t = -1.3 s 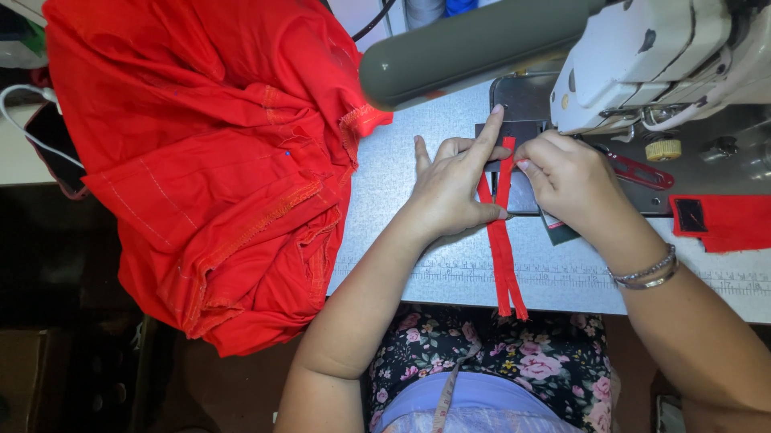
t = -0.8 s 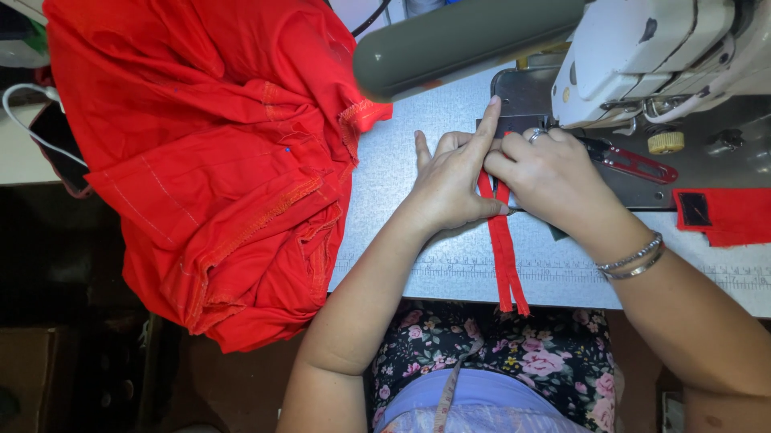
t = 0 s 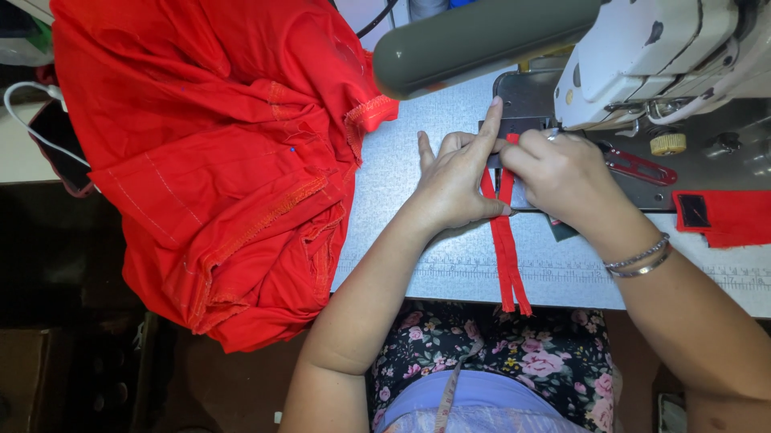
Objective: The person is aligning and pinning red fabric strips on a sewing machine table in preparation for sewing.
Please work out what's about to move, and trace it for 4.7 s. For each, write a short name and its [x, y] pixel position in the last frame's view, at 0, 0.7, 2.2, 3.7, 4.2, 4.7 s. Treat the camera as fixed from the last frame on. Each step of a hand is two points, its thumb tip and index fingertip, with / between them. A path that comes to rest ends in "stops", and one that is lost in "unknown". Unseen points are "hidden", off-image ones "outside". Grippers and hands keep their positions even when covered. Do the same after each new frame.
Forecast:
pair of narrow red fabric strips: [501, 226] [501, 220] [471, 176] [463, 153] [473, 164] [474, 168]
left hand: [504, 214]/[493, 105] [503, 211]/[512, 119] [475, 135]/[452, 115] [454, 111]/[445, 108] [449, 108]/[441, 98] [445, 111]/[437, 98]
right hand: [521, 157]/[509, 162] outside outside [469, 162]/[472, 161] [509, 161]/[507, 164] [493, 180]/[492, 181]

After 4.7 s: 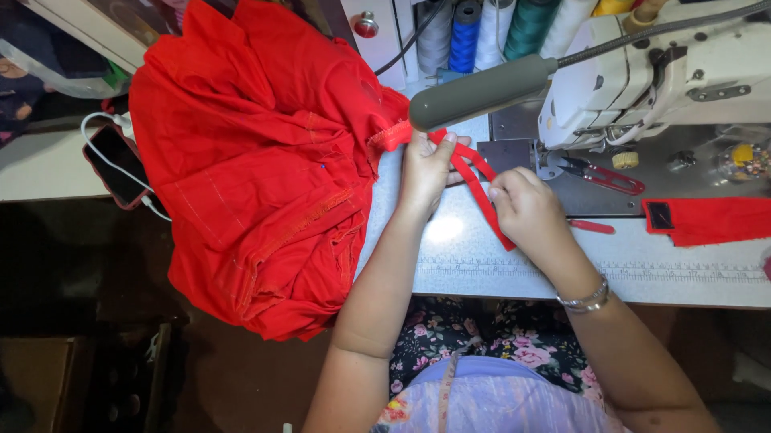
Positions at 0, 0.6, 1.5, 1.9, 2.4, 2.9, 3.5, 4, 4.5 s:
pair of narrow red fabric strips: [477, 178] [468, 175] [473, 171] [477, 175] [455, 177] outside outside outside hidden
left hand: [451, 129]/[444, 119] [465, 159]/[443, 130] [471, 176]/[443, 127] [472, 169]/[453, 129] [446, 151]/[451, 139] outside outside [765, 251]/outside [538, 278]/[566, 250]
right hand: [494, 188]/[493, 189] [481, 189]/[483, 192] [499, 181]/[499, 185] [503, 174]/[501, 178] [713, 315]/[705, 320] outside outside outside outside

